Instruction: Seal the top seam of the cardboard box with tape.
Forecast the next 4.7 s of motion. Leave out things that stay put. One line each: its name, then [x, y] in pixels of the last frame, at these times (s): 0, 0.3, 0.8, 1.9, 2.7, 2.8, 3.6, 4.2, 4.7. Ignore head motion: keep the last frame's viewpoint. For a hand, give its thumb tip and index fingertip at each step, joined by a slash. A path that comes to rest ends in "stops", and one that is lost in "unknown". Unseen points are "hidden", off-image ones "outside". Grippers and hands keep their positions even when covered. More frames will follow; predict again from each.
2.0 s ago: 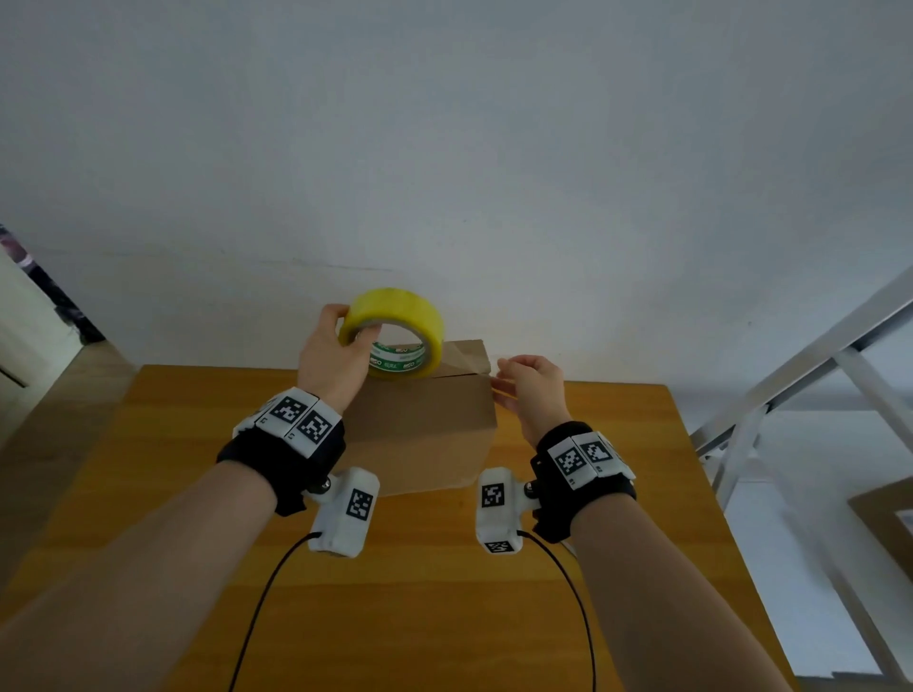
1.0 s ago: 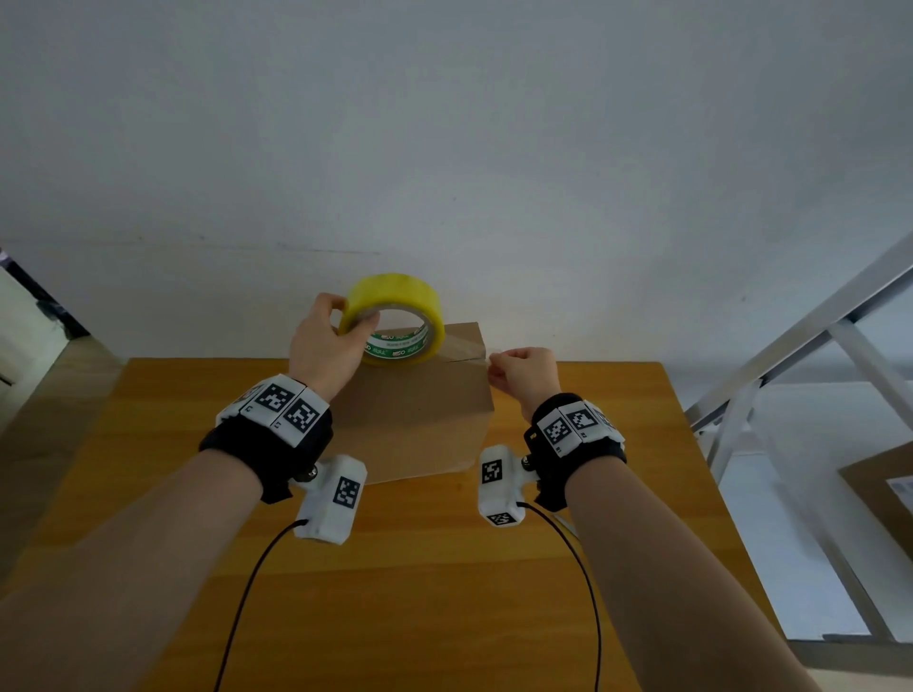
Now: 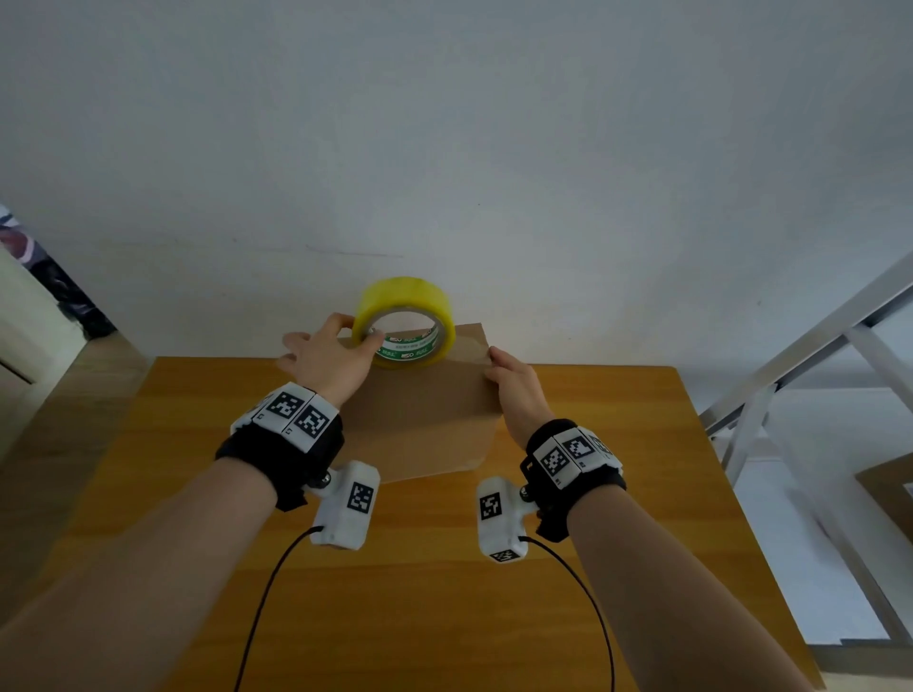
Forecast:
yellow tape roll: [404, 321] [405, 322] [406, 326] [420, 336] [385, 333] [386, 332] [345, 335] [353, 342] [313, 342]
left hand: [383, 330]/[359, 328] [391, 339]/[355, 328] [386, 331]/[359, 321] [399, 355]/[373, 340] [361, 344]/[340, 327] [362, 345]/[342, 330] [320, 344]/[309, 328] [335, 352]/[315, 338] [282, 345]/[272, 319]
right hand: [492, 373]/[480, 354] [473, 373]/[491, 339] [454, 375]/[482, 336] [422, 396]/[443, 346] [396, 417]/[426, 341] [395, 419]/[424, 342] [393, 429]/[422, 337] [375, 437]/[397, 347] [370, 438]/[398, 339]

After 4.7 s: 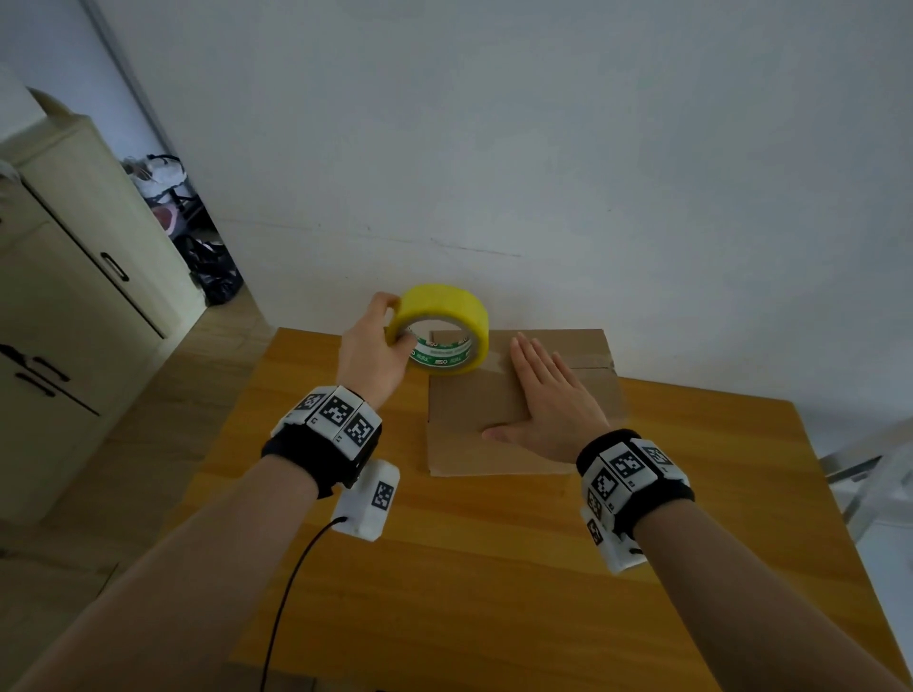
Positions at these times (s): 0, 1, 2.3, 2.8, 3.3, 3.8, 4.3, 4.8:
brown cardboard box: [524, 401] [524, 401] [528, 388] [523, 387] [541, 384] [549, 386] [550, 386] [560, 379]
yellow tape roll: [438, 330] [394, 341] [370, 419] [386, 431] [401, 440] [433, 449] [442, 464] [472, 481]
left hand: [411, 330]/[404, 304] [373, 338]/[367, 307] [361, 431]/[363, 392] [383, 444]/[376, 408] [417, 434]/[400, 431] [449, 457]/[428, 453] [462, 462]/[465, 423] [507, 466]/[506, 443]
right hand: [480, 428]/[514, 336] [416, 427]/[444, 339] [459, 425]/[461, 354] [436, 368]/[470, 333] [467, 379]/[495, 337] [486, 391]/[530, 349] [486, 400]/[521, 347] [518, 397]/[527, 352]

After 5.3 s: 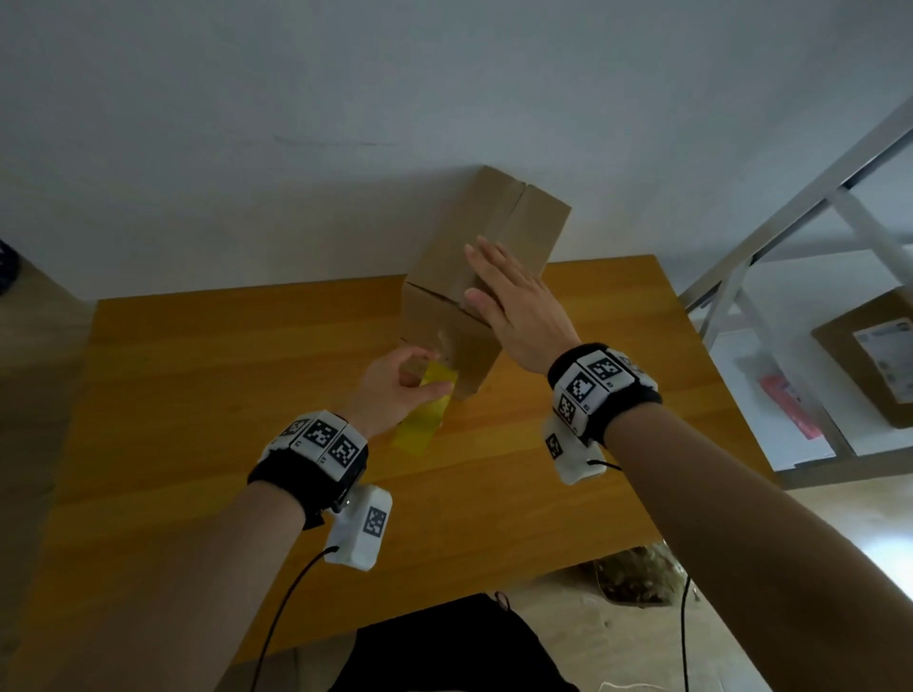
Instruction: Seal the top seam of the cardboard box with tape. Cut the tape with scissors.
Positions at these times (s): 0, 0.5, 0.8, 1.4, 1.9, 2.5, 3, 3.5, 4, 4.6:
brown cardboard box: [481, 274] [515, 304] stops
yellow tape roll: [424, 408] [466, 405] [489, 416] [505, 419] [489, 426] [477, 437] [461, 441] [451, 442] [447, 437] [401, 434]
blue-handled scissors: [632, 429] [632, 429] [632, 429] [622, 422] [610, 421] [598, 466] [584, 450] [542, 410] stops
left hand: [460, 384]/[448, 358] [491, 382]/[473, 349] [512, 394]/[496, 359] [524, 402]/[514, 366] [509, 407]/[496, 379] [505, 412]/[494, 386] [499, 397]/[484, 385] [488, 398]/[474, 387] [484, 401]/[474, 386] [435, 418]/[426, 402]
right hand: [471, 290]/[471, 246] [587, 377]/[586, 367] [617, 446]/[617, 422] [624, 449]/[633, 428] [613, 441]/[626, 433] [601, 474]/[603, 479] [571, 451]/[573, 461] [537, 416]/[538, 425] [541, 416]/[555, 430] [545, 418]/[554, 428]

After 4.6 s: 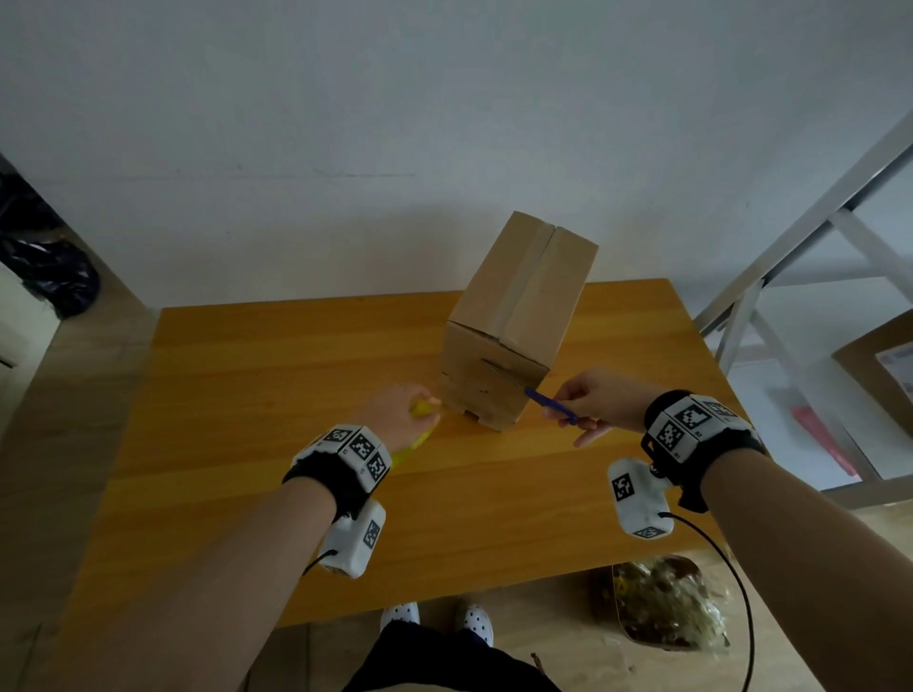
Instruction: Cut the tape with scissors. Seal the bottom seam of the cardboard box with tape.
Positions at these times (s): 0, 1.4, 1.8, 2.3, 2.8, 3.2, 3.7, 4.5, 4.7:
yellow tape roll: [411, 427] [378, 427] [377, 408] [389, 375] [396, 343] [382, 334] [390, 310] [402, 311] [403, 309]
blue-handled scissors: [535, 395] [437, 453] stops
left hand: [442, 412]/[435, 399] [407, 407]/[409, 390] [418, 384]/[420, 365] [418, 354]/[396, 354] [423, 317]/[396, 335] [429, 307]/[373, 305] [448, 298]/[392, 290] [457, 305]/[405, 296] [456, 303]/[406, 298]
right hand: [541, 413]/[550, 423] [459, 458]/[464, 472] [437, 352]/[434, 380] [452, 336]/[450, 349] [501, 317]/[497, 334] [556, 340]/[545, 354] [562, 362]/[554, 373] [555, 348]/[558, 373] [553, 345]/[556, 372]

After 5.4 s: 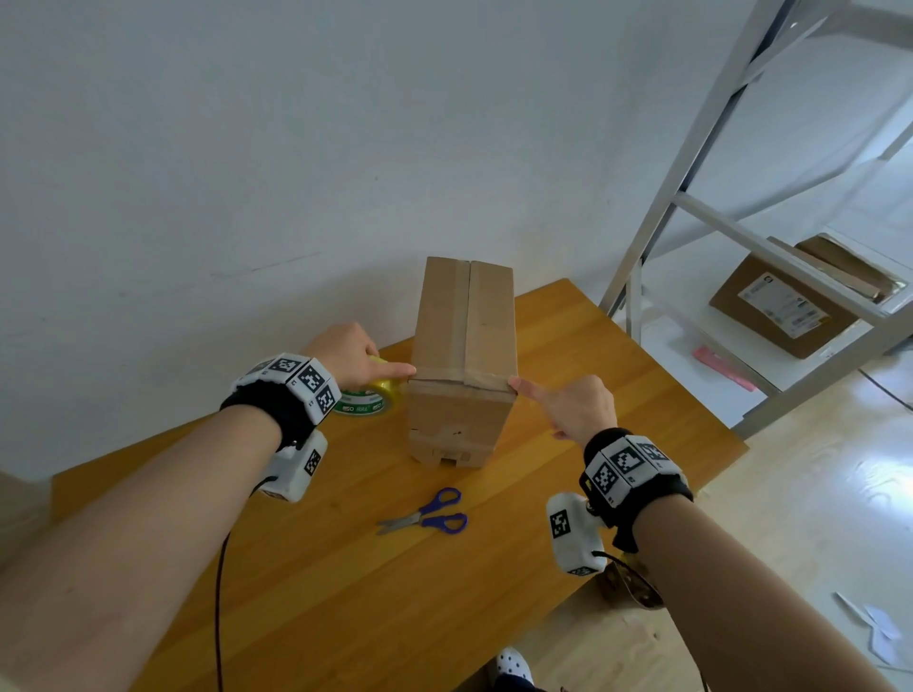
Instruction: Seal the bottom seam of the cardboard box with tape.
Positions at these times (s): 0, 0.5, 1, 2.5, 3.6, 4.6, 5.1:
yellow tape roll: [362, 392] [357, 404] [348, 405] [340, 407] [326, 424] [323, 423] [320, 408]
blue-handled scissors: [425, 515] [425, 515] [425, 515] [426, 512] [415, 500] [381, 442] [388, 436]
left hand: [414, 370]/[365, 380] [403, 371]/[361, 390] [385, 384]/[382, 372] [374, 388]/[381, 376] [365, 395]/[368, 388] [365, 393]/[362, 385] [363, 391]/[358, 382]
right hand: [513, 371]/[545, 407] [409, 419]/[410, 361] [434, 412]/[421, 365] [444, 505]/[436, 489] [406, 520]/[419, 513] [374, 462]/[380, 477] [390, 457]/[391, 470]

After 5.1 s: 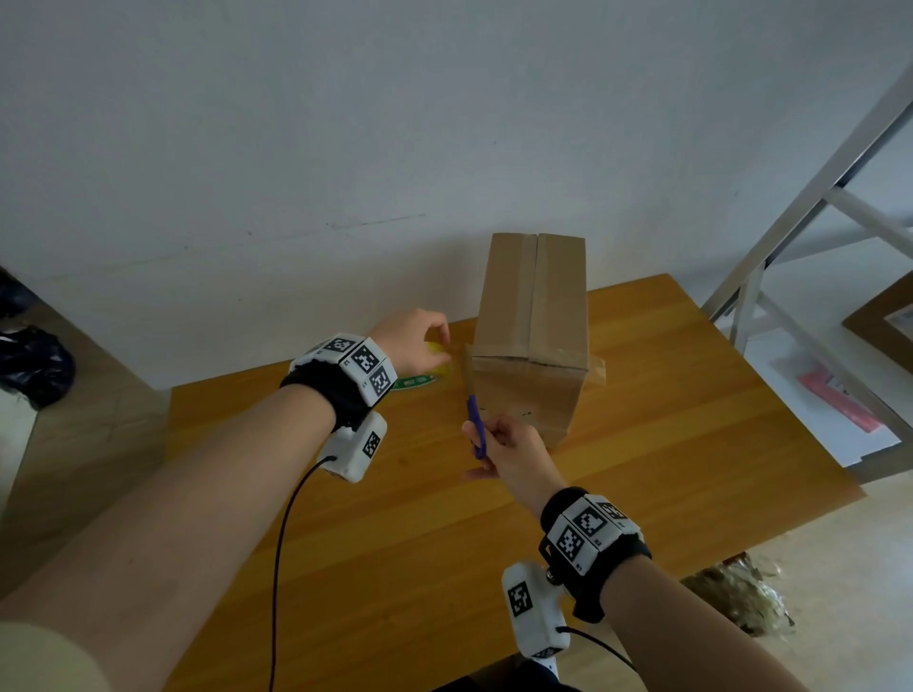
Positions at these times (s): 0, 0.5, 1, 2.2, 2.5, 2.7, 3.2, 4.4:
yellow tape roll: [414, 365] [386, 390] [387, 454] [395, 478] [395, 478] [395, 478] [395, 478] hidden
blue-handled scissors: [472, 405] [489, 405] [490, 413] [498, 415] [492, 413] [486, 412] [490, 454] [505, 494]
left hand: [452, 356]/[447, 347] [426, 368]/[413, 365] [411, 449]/[418, 436] [443, 355]/[510, 333] [437, 350]/[508, 332] [431, 349]/[501, 332] [477, 381]/[522, 338] [543, 368]/[540, 339]
right hand: [471, 425]/[471, 438] [481, 425]/[485, 441] [481, 431]/[484, 446] [486, 434]/[506, 450] [479, 436]/[502, 448] [473, 430]/[496, 446] [497, 477]/[513, 480] [528, 492]/[533, 495]

